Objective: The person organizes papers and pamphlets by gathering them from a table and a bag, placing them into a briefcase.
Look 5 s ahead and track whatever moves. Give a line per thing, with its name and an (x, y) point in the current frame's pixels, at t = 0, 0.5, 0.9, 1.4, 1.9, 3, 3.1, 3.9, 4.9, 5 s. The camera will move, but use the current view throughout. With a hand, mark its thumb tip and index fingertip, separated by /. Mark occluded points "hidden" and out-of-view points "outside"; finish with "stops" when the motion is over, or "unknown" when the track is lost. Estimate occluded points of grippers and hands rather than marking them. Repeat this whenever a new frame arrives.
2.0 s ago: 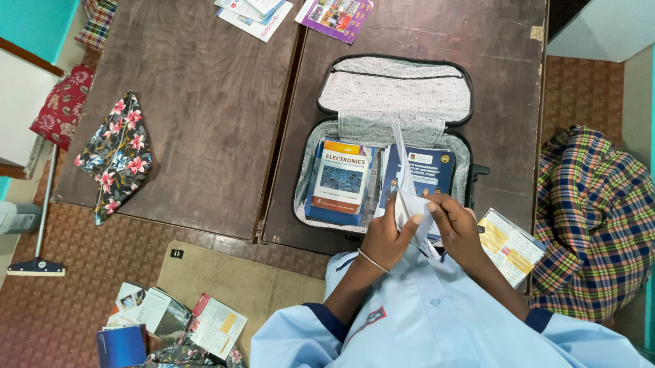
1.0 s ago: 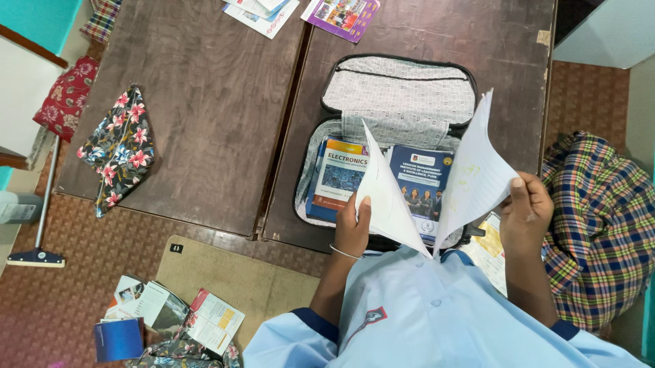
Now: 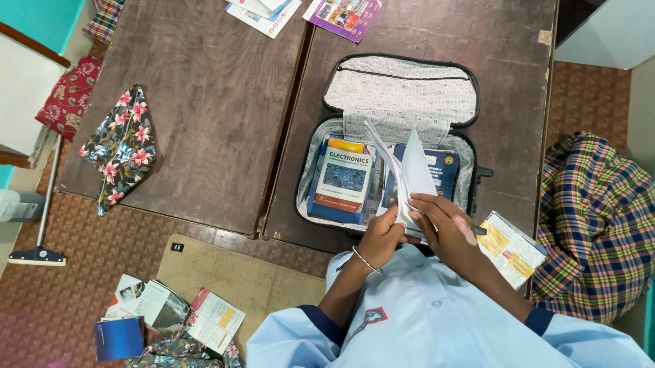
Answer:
stack of white papers: (407, 182) (397, 178) (396, 188) (396, 182) (395, 181) (390, 180) (390, 180) (390, 183) (383, 172) (382, 171)
left hand: (402, 224)/(415, 217) (406, 214)/(413, 213) (403, 213)/(412, 204) (399, 213)/(410, 204) (390, 206)/(401, 200) (390, 207)/(402, 201) (389, 208)/(403, 199) (397, 216)/(410, 199) (393, 193)/(401, 189) (394, 193)/(402, 188)
right hand: (414, 216)/(412, 202) (411, 221)/(411, 203) (426, 211)/(425, 200) (407, 229)/(405, 215) (400, 234)/(401, 209) (399, 227)/(404, 204) (404, 227)/(405, 205) (412, 209)/(408, 199) (401, 220)/(406, 209) (402, 218)/(408, 207)

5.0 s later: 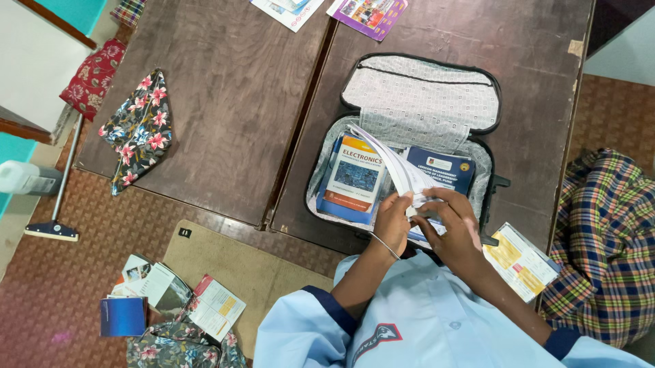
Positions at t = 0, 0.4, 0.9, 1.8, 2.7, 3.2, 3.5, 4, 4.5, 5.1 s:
stack of white papers: (399, 172) (403, 176) (399, 172) (402, 176) (415, 187) (408, 187) (413, 185) (409, 186) (413, 185) (436, 228)
left hand: (409, 195)/(418, 190) (404, 190)/(414, 182) (408, 191)/(419, 186) (416, 225)/(426, 190) (423, 227)/(429, 196) (418, 230)/(429, 190) (420, 234)/(429, 191) (423, 225)/(428, 190) (428, 215)/(416, 179) (445, 219)/(431, 216)
right hand: (416, 220)/(423, 210) (415, 219)/(416, 213) (419, 218)/(424, 200) (428, 210)/(429, 203) (429, 225)/(432, 217) (424, 229)/(428, 217) (429, 225)/(431, 215) (431, 227)/(432, 218) (449, 217)/(448, 209) (455, 213)/(457, 209)

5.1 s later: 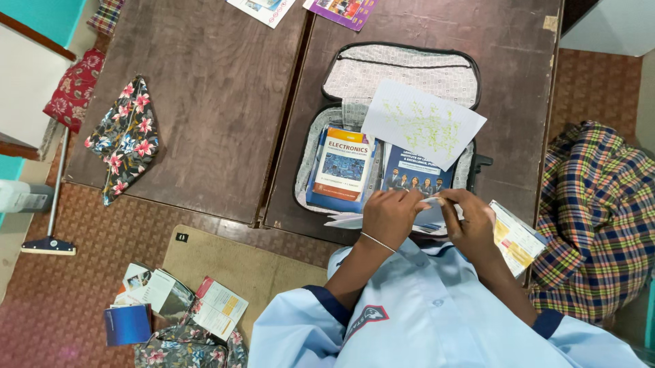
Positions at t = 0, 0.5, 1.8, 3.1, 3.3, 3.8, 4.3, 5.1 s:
stack of white papers: (422, 215) (432, 217) (428, 219) (448, 172) (428, 191) (427, 219) (399, 210) (398, 208)
white sheet with yellow-green scribbles: (423, 123) (423, 123) (423, 123) (423, 123) (423, 123) (423, 123) (421, 114) (463, 120)
left hand: (430, 204)/(415, 203) (428, 208)/(418, 206) (425, 212)/(416, 201) (402, 202)/(394, 181) (423, 213)/(427, 181) (398, 220)/(406, 209) (368, 217)/(364, 214) (368, 209)/(379, 200)
right hand: (439, 198)/(440, 194) (444, 195)/(440, 195) (438, 214)/(432, 207) (504, 177)/(504, 176) (458, 205)/(446, 203) (446, 200)/(443, 192) (469, 128)/(471, 125) (452, 155)/(453, 144)

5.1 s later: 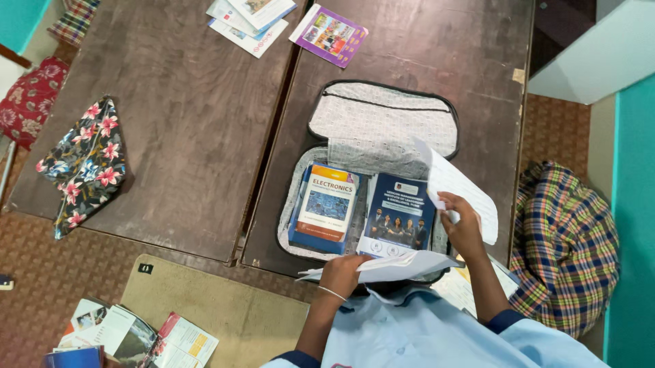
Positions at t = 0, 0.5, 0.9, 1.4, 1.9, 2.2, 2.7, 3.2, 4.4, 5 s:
stack of white papers: (391, 269) (419, 273) (424, 281) (424, 283) (421, 282) (421, 283) (428, 268) (454, 279) (453, 262) (440, 268)
white sheet with yellow-green scribbles: (457, 191) (429, 209) (473, 246) (439, 223) (405, 242) (396, 247) (408, 257) hidden hidden hidden
left hand: (360, 269)/(372, 259) (388, 261)/(402, 259) (391, 259)/(405, 258) (391, 263)/(406, 259) (395, 266)/(402, 260) (403, 268)/(405, 261) (412, 275)/(426, 265) (387, 265)/(387, 260) (370, 252)/(368, 247) (366, 242)/(363, 231)
right hand: (441, 214)/(442, 203) (444, 263)/(434, 260) (456, 276)/(443, 272) (455, 282)/(441, 274) (442, 300)/(438, 274) (446, 280)/(442, 270) (458, 275)/(445, 271) (534, 277)/(519, 269) (533, 261)/(534, 259) (524, 238)/(527, 235)

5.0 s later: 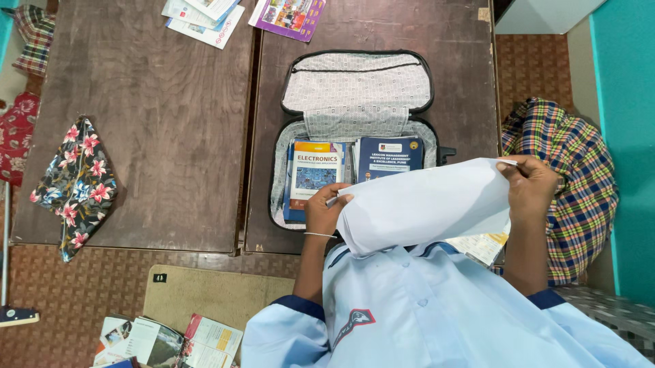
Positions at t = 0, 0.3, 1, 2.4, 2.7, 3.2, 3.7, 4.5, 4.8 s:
stack of white papers: (426, 206) (429, 186) (435, 201) (442, 206) (425, 251) (392, 222) (389, 189) (403, 161) (388, 189)
left hand: (351, 196)/(347, 187) (372, 207)/(355, 165) (396, 198)/(392, 186) (412, 226)/(397, 215) (400, 248)/(388, 247) (370, 229)/(358, 220) (365, 203)/(358, 191) (359, 190)/(355, 179) (361, 206)/(361, 191)
right hand: (500, 162)/(503, 159) (494, 169)/(488, 165) (483, 195)/(496, 162) (477, 200)/(477, 194) (444, 237)/(454, 226) (418, 225)/(429, 217) (409, 201)/(421, 195) (422, 189)/(437, 180) (408, 208)/(413, 196)

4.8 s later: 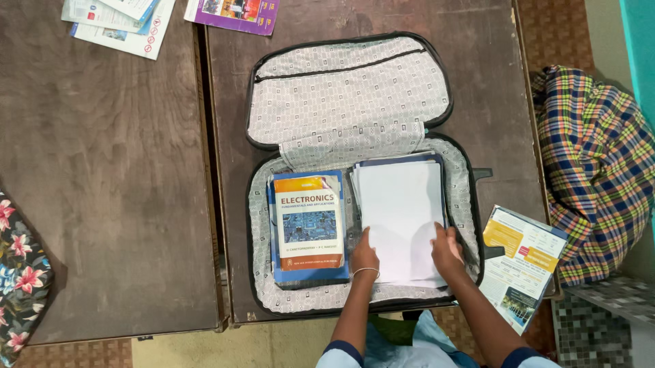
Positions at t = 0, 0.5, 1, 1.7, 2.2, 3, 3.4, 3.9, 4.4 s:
stack of white papers: (403, 222) (404, 217) (406, 213) (447, 208) (447, 208) (447, 208) (447, 208) (447, 208) hidden
stack of yellow and white pamphlets: (517, 268) (517, 268) (517, 268) (547, 261) (532, 268) (542, 275) (577, 253) (497, 240) (458, 253)
left hand: (372, 250)/(368, 228) (383, 253)/(372, 228) (397, 263)/(381, 232) (560, 309)/(573, 299) (511, 287)/(486, 259) (545, 275)/(527, 261) (542, 257)/(531, 254) (477, 286)/(462, 268) (389, 302)/(366, 280)
right hand: (433, 242)/(436, 225) (433, 240)/(440, 218) (432, 240)/(443, 214) (568, 271)/(575, 262) (561, 270)/(576, 270) (575, 276)/(572, 277) (648, 252)/(634, 250) (561, 246)/(546, 229) (553, 252)/(549, 230)

